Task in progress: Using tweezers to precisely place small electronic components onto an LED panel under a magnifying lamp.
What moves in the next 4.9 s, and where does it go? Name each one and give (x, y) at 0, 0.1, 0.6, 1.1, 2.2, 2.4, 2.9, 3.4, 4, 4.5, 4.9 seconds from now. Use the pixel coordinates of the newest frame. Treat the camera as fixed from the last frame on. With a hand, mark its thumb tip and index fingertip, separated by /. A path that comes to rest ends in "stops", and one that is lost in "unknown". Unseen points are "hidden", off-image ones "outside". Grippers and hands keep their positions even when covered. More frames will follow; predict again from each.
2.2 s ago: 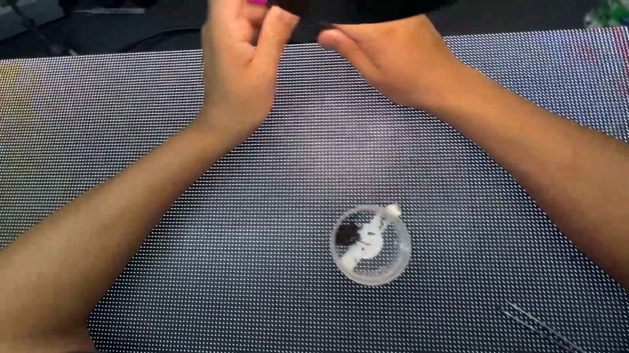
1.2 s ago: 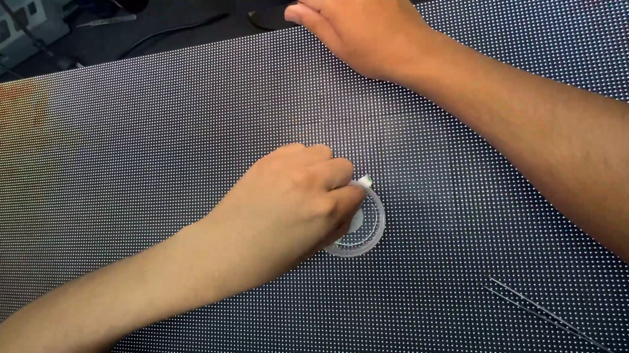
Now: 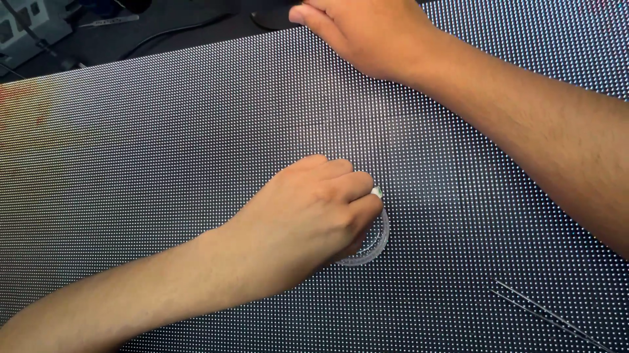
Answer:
black precision screwdriver with purple cap: hidden hidden hidden outside outside outside (259, 13) (199, 18) (221, 29) stops
left hand: (363, 221)/(345, 225) (370, 229)/(348, 224) (284, 97)/(277, 104) (255, 60)/(248, 64) (258, 76)/(251, 77) (257, 74)/(251, 73) (246, 34)/(239, 2) (217, 15)/outside (244, 32)/outside (245, 34)/outside (244, 32)/outside
right hand: (294, 13)/(318, 30) (292, 14)/(322, 34) (292, 11)/outside (290, 11)/(313, 26) (290, 11)/(296, 16) (290, 12)/(298, 10) (281, 32)/(288, 28) (288, 32)/(295, 25) (287, 32)/(294, 28) stops

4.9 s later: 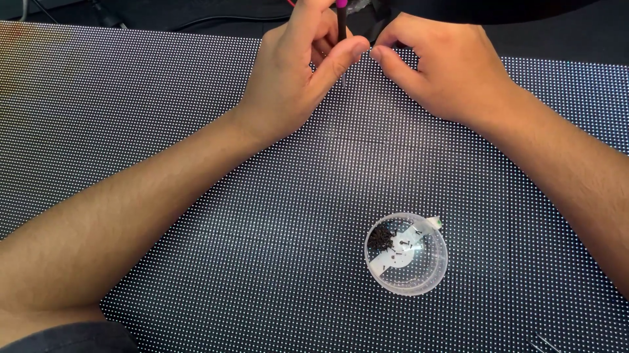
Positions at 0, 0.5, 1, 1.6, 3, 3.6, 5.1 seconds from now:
black precision screwdriver with purple cap: (342, 35) (348, 34) (349, 33) (350, 31) (351, 38) (345, 33) (288, 13)
left hand: (361, 42)/outside (351, 36)/outside (359, 39)/outside (358, 39)/outside (363, 50)/outside (354, 39)/outside outside
right hand: (379, 52)/(382, 52) (378, 51)/(383, 50) (380, 51)/(383, 52) (380, 52)/(383, 52) (382, 52)/(385, 52) (381, 50)/(384, 52) (361, 73)/(350, 67)

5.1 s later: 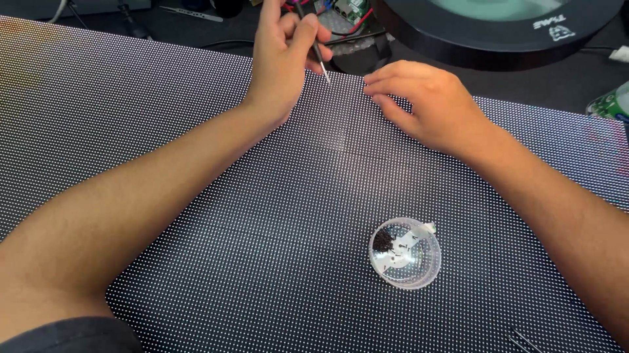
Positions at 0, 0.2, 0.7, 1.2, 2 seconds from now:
black precision screwdriver with purple cap: (316, 47) (309, 41) (323, 27) (333, 34) (338, 35)
left hand: (312, 20)/outside (315, 19)/(313, 0) (327, 22)/(333, 7) (337, 27)/(343, 13) (343, 33)/(346, 16)
right hand: (375, 100)/(366, 95) (374, 95)/(369, 84) (380, 95)/(375, 88) (412, 86)/(387, 69) (407, 71)/(389, 56)

